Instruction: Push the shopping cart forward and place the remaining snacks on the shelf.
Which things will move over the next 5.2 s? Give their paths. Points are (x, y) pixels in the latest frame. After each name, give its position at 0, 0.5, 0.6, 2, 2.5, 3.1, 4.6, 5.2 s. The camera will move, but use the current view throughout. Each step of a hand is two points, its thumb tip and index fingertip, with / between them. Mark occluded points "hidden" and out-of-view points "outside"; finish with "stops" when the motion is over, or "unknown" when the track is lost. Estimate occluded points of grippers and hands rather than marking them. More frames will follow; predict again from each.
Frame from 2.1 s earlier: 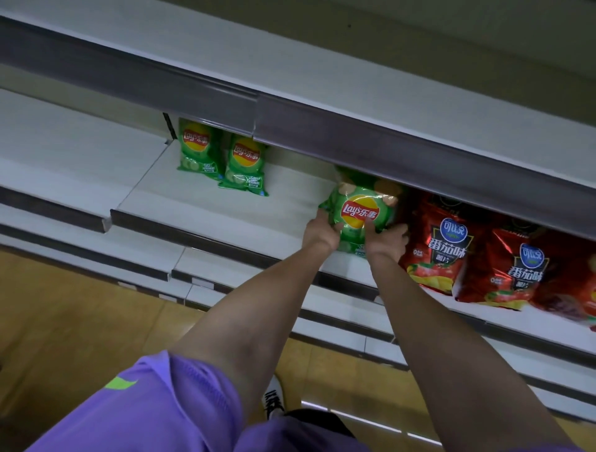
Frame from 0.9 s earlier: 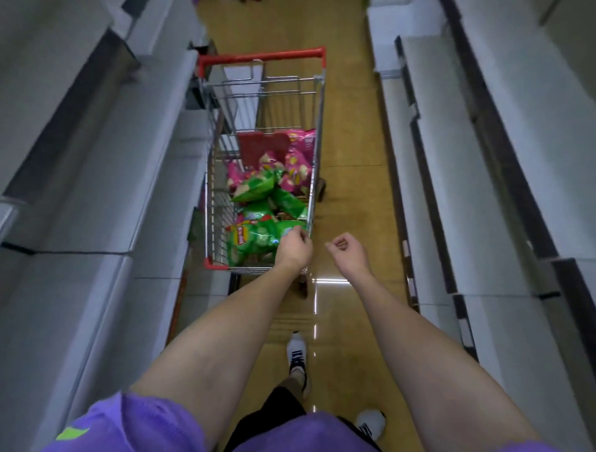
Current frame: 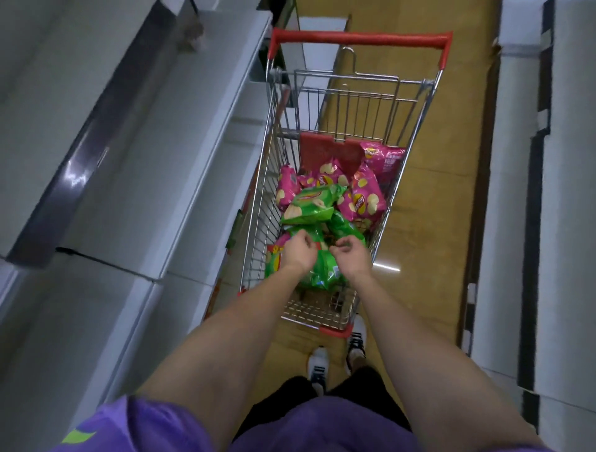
green Lay's chip bag with red stripe: (312, 267) (312, 267) (309, 269) (348, 236) (437, 292) outside outside outside
left hand: (310, 242)/(311, 244) (300, 240)/(301, 239) (297, 246)/(296, 240) (339, 218)/(319, 230) (465, 298)/(429, 262) outside outside outside
right hand: (330, 247)/(336, 245) (320, 249)/(325, 245) (314, 251)/(320, 246) (352, 245)/(364, 245) (478, 321)/(494, 340) outside outside outside

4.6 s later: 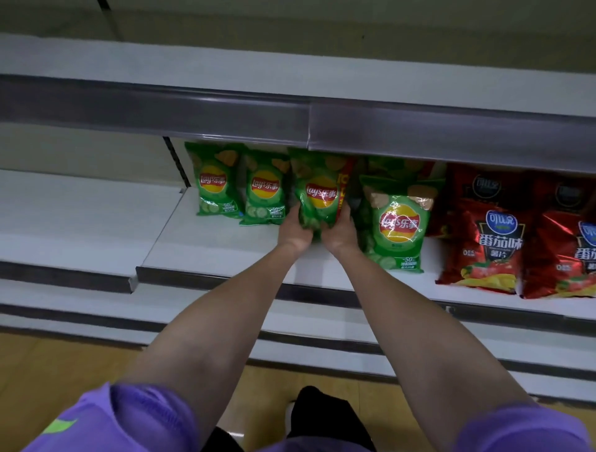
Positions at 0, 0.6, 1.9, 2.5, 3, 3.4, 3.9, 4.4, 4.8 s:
large green Lay's chip bag: outside outside outside outside outside outside outside outside (49, 368)
left hand: (313, 231)/(305, 205) (226, 265)/(228, 254) outside outside outside outside outside outside outside
right hand: (321, 224)/(339, 202) (268, 250)/(279, 238) outside outside outside outside outside outside outside/(47, 341)

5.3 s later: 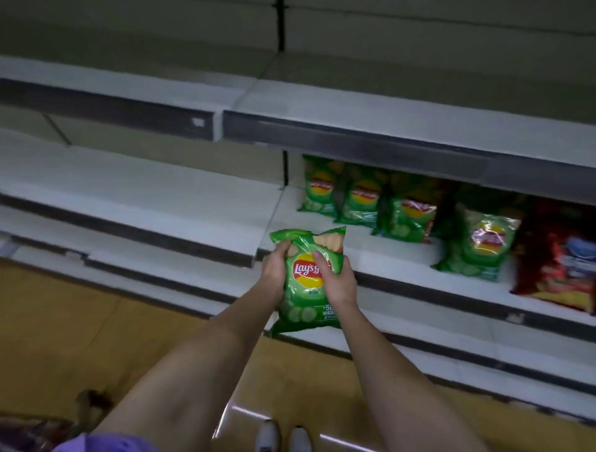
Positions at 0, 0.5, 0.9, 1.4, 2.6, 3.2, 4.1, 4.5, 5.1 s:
large green Lay's chip bag: (307, 278) (406, 249) (418, 230) (418, 230) hidden hidden hidden hidden hidden
left hand: (293, 240)/(300, 253) (402, 263)/(389, 245) (412, 233)/(388, 225) (388, 245)/(376, 242) outside outside outside outside outside
right hand: (315, 250)/(326, 253) (422, 238)/(446, 254) (422, 241)/(438, 235) (423, 252)/(446, 252) outside outside outside outside outside

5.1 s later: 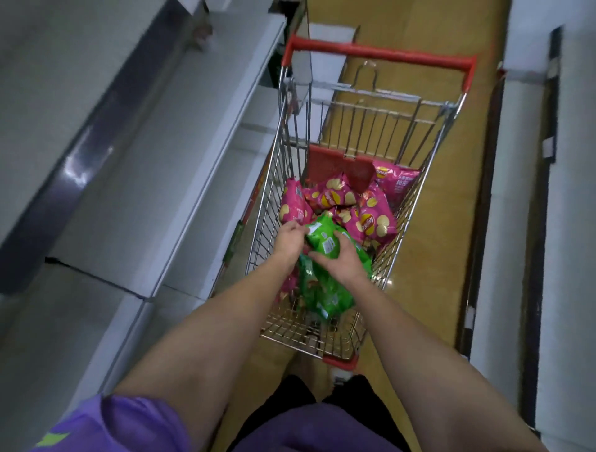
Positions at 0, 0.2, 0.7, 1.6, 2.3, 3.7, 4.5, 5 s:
small green Lay's chip bag: (322, 240) (336, 238) (414, 292) outside outside outside hidden hidden
left hand: (306, 234)/(306, 236) (327, 234)/(324, 240) (433, 254)/(412, 263) outside outside outside (447, 323)/(452, 326) (284, 284)/(289, 288)
right hand: (309, 254)/(334, 232) (329, 250)/(346, 234) (439, 267)/(426, 261) outside outside outside (515, 372)/(519, 372) (329, 312)/(331, 306)

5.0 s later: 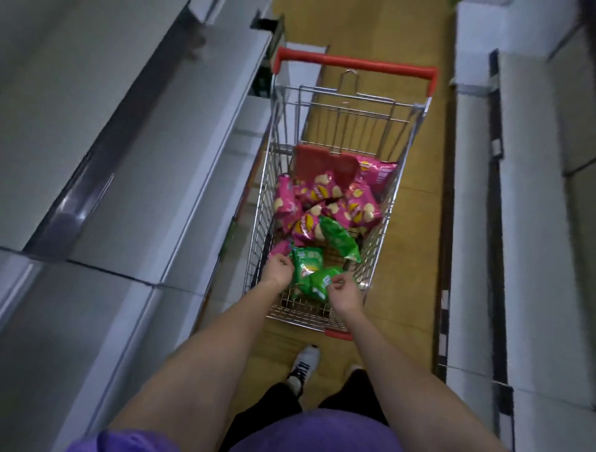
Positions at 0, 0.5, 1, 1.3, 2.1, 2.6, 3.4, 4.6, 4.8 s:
small green Lay's chip bag: (323, 282) (323, 282) (323, 275) (314, 266) (578, 300) outside outside hidden hidden
small green Lay's chip bag: (340, 239) (340, 239) (340, 239) (340, 239) (340, 239) (340, 239) (340, 239) (340, 239) (329, 228)
left hand: (287, 265)/(292, 269) (298, 285)/(300, 283) (302, 283)/(301, 280) (309, 282)/(296, 266) outside/(578, 278) outside outside (316, 225)/(320, 229) (317, 225)/(320, 228)
right hand: (331, 286)/(332, 282) (320, 288)/(325, 282) (318, 289)/(318, 284) (329, 259)/(328, 264) outside outside outside (342, 235)/(343, 230) (335, 234)/(334, 229)

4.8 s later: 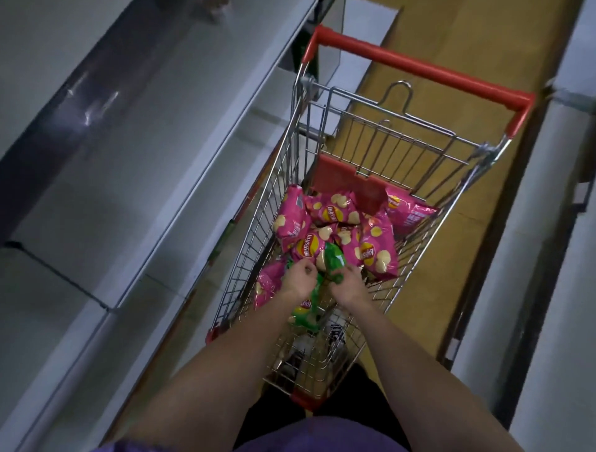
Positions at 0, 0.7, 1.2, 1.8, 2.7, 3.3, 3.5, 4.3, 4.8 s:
small green Lay's chip bag: (332, 261) (338, 275) (445, 319) outside outside outside outside outside hidden
left hand: (313, 270)/(316, 273) (329, 271)/(320, 252) (459, 334)/(445, 293) outside outside outside outside outside (349, 315)/(352, 325)
right hand: (332, 284)/(333, 273) (352, 254)/(363, 258) (505, 327)/(527, 327) outside outside outside outside outside (379, 332)/(379, 338)

